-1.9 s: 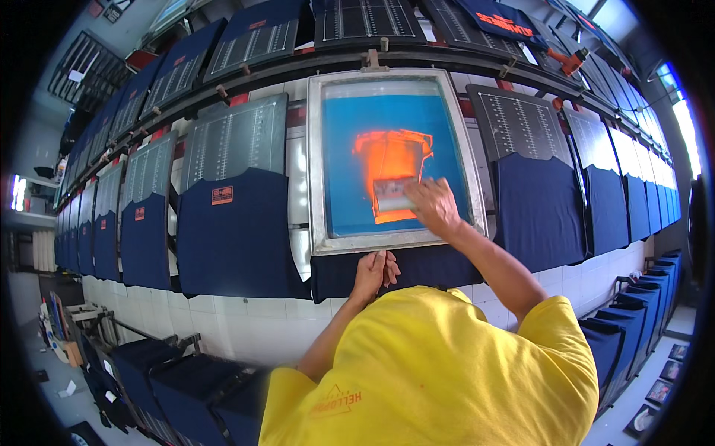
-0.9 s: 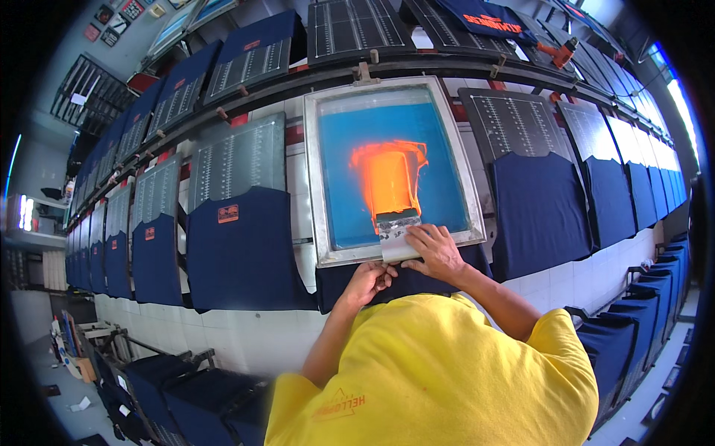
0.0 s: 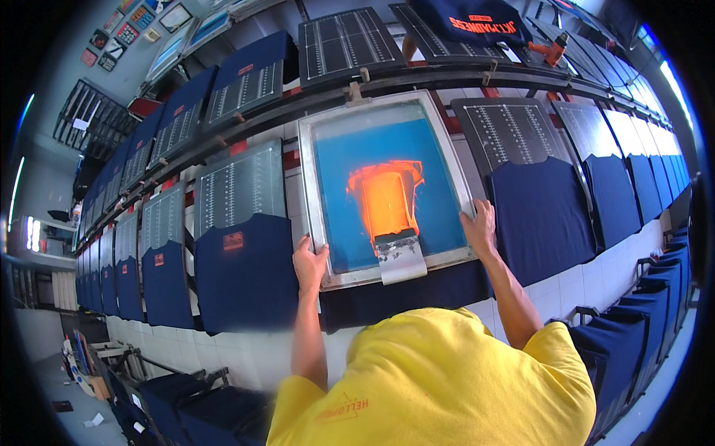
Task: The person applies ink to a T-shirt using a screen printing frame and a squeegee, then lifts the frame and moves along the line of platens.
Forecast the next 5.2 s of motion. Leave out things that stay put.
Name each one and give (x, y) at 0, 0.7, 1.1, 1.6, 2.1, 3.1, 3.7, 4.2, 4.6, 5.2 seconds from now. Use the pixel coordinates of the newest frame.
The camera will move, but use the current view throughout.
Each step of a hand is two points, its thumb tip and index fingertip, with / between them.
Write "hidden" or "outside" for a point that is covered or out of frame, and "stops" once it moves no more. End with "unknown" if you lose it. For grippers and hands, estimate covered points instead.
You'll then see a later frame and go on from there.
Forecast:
small metal-handled squeegee: (400, 258) (399, 255) (398, 250) (386, 194) (397, 243) (389, 210) (398, 257) (387, 258) stops
left hand: (325, 245)/(310, 236) (383, 279)/(388, 266) (387, 266)/(389, 248) (370, 204)/(375, 187) (388, 263)/(388, 246) (370, 221)/(376, 205) (388, 281)/(389, 263) (320, 252)/(301, 247) (320, 247)/(310, 250) (322, 247)/(312, 246)
right hand: (462, 213)/(475, 199) (426, 276)/(413, 254) (417, 260)/(407, 246) (398, 195)/(392, 187) (415, 254)/(405, 242) (407, 212)/(400, 204) (405, 285)/(404, 256) (456, 227)/(468, 211) (453, 221)/(466, 205) (453, 222)/(466, 204)

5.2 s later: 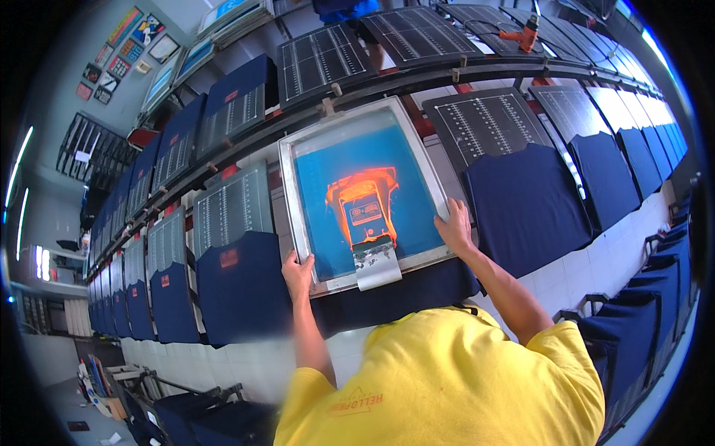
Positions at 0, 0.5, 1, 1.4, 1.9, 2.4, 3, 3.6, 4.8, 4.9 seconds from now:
aluminum screen printing frame with blue mesh: (362, 194) (401, 184) (510, 159) (512, 153) stops
small metal-handled squeegee: (377, 264) (411, 262) (521, 231) (521, 215) (520, 213) (520, 215) (522, 211) (533, 203) (502, 133) (503, 134)
left hand: (311, 254)/(303, 254) (333, 252)/(322, 246) (458, 223)/(442, 214) (465, 207)/(452, 202) (463, 204)/(451, 202) (463, 206)/(452, 203) (468, 200)/(448, 200) (521, 234)/(522, 236) (526, 224)/(534, 232) (526, 224)/(534, 232)
right hand: (437, 218)/(449, 199) (475, 206)/(483, 187) (561, 190)/(566, 173) (557, 177)/(562, 163) (554, 174)/(558, 160) (553, 176)/(557, 162) (557, 168)/(562, 153) (551, 214)/(540, 197) (514, 137)/(508, 128) (515, 140)/(509, 131)

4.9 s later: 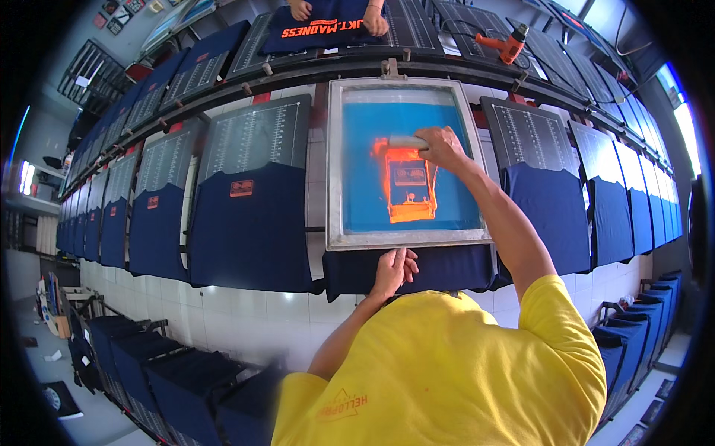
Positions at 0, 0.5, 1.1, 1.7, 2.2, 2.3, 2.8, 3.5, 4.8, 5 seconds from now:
small metal-handled squeegee: (408, 144) (412, 209) (408, 152) (412, 228) (414, 230) (414, 230) (410, 231) (411, 232) (411, 219) (407, 177)
left hand: (402, 246)/(413, 258) (400, 247)/(412, 257) (399, 246)/(411, 255) (399, 252)/(409, 256) (389, 254)/(396, 256) (366, 237)/(371, 236) (339, 211)/(319, 199) (340, 208)/(320, 199) (395, 233)/(403, 215) (390, 184)/(399, 169)
right hand: (420, 153)/(416, 141) (430, 222)/(426, 206) (423, 163)/(418, 149) (424, 251)/(420, 227) (450, 220)/(458, 200) (471, 205)/(483, 190) (470, 201)/(485, 191) (472, 200)/(485, 190) (426, 231)/(419, 215) (419, 182)/(416, 173)

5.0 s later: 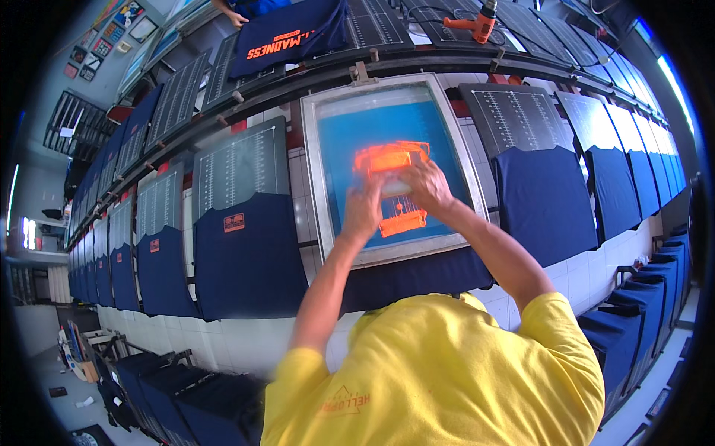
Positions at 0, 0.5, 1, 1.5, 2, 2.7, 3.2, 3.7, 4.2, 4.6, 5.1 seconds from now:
aluminum screen printing frame with blue mesh: (390, 167) (390, 167) (390, 167) (390, 167) (390, 167) (389, 163) (390, 164) (393, 164) (479, 160) (533, 163) (531, 156)
small metal-handled squeegee: (394, 185) (404, 232) (390, 172) (399, 185) (404, 240) (393, 239) (397, 242) (400, 242) (487, 240) (536, 232) (532, 219)
left hand: (377, 196)/(384, 179) (391, 249)/(396, 231) (375, 171)/(378, 164) (381, 194)/(387, 179) (391, 261)/(396, 244) (324, 230)/(305, 225) (326, 227)/(314, 224) (325, 222)/(314, 216) (421, 219)/(406, 213) (487, 213)/(465, 206) (488, 200)/(465, 192)
right hand: (408, 188)/(403, 180) (424, 242)/(412, 224) (406, 173)/(400, 165) (418, 189)/(409, 177) (413, 264)/(411, 236) (462, 205)/(474, 192) (460, 199)/(473, 186) (463, 199)/(474, 183) (537, 192)/(545, 177) (574, 194)/(579, 181) (568, 185)/(573, 174)

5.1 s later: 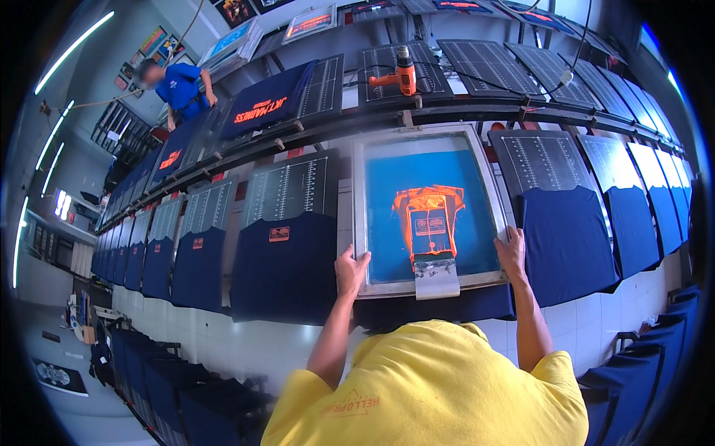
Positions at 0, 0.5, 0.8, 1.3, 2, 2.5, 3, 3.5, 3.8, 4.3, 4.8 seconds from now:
small metal-handled squeegee: (436, 277) (436, 270) (437, 268) (433, 271) (433, 271) (441, 266) (441, 254) (443, 194) (434, 180) (438, 239) (432, 230)
left hand: (369, 253)/(351, 244) (371, 248)/(354, 241) (371, 246)/(354, 238) (370, 247)/(353, 240) (370, 245)/(356, 240) (370, 245)/(355, 236) (424, 288)/(435, 290) (427, 282)/(437, 292) stops
right hand: (497, 240)/(508, 226) (496, 234)/(507, 219) (495, 232)/(507, 218) (494, 233)/(505, 219) (493, 229)/(504, 219) (478, 248)/(482, 227) (455, 268)/(448, 252) (449, 205)/(447, 191) (443, 187)/(439, 178) (451, 247)/(446, 232) (446, 238)/(442, 228)

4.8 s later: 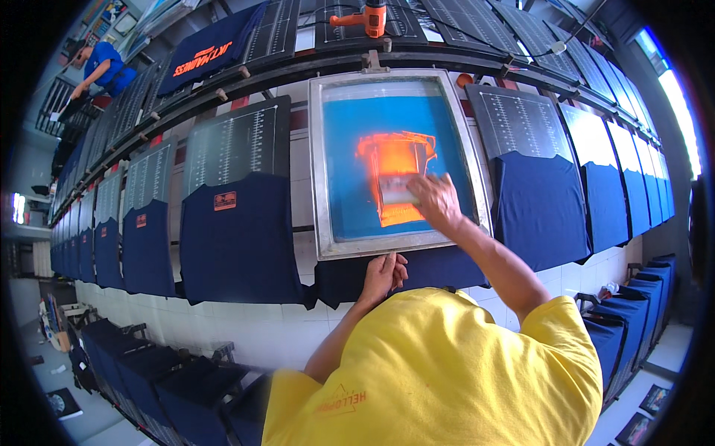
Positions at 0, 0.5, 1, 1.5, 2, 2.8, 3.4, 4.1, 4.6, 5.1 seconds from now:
small metal-handled squeegee: (401, 190) (405, 198) (405, 228) (406, 230) (402, 231) (405, 228) (401, 206) (405, 225) (393, 153) (408, 177)
left hand: (393, 251)/(404, 263) (391, 251)/(400, 258) (392, 256)/(400, 257) (326, 216)/(319, 207) (327, 213)/(315, 204) (388, 246)/(392, 234) (385, 221)/(390, 203) (390, 248)/(397, 230) (376, 151)/(380, 144) (386, 187)/(396, 170)
right hand: (417, 200)/(414, 189) (422, 211)/(416, 194) (415, 254)/(413, 227) (467, 202)/(483, 187) (469, 199)/(480, 189) (426, 250)/(413, 227) (418, 214)/(412, 205) (422, 238)/(415, 226) (408, 157)/(405, 148) (424, 184)/(421, 174)

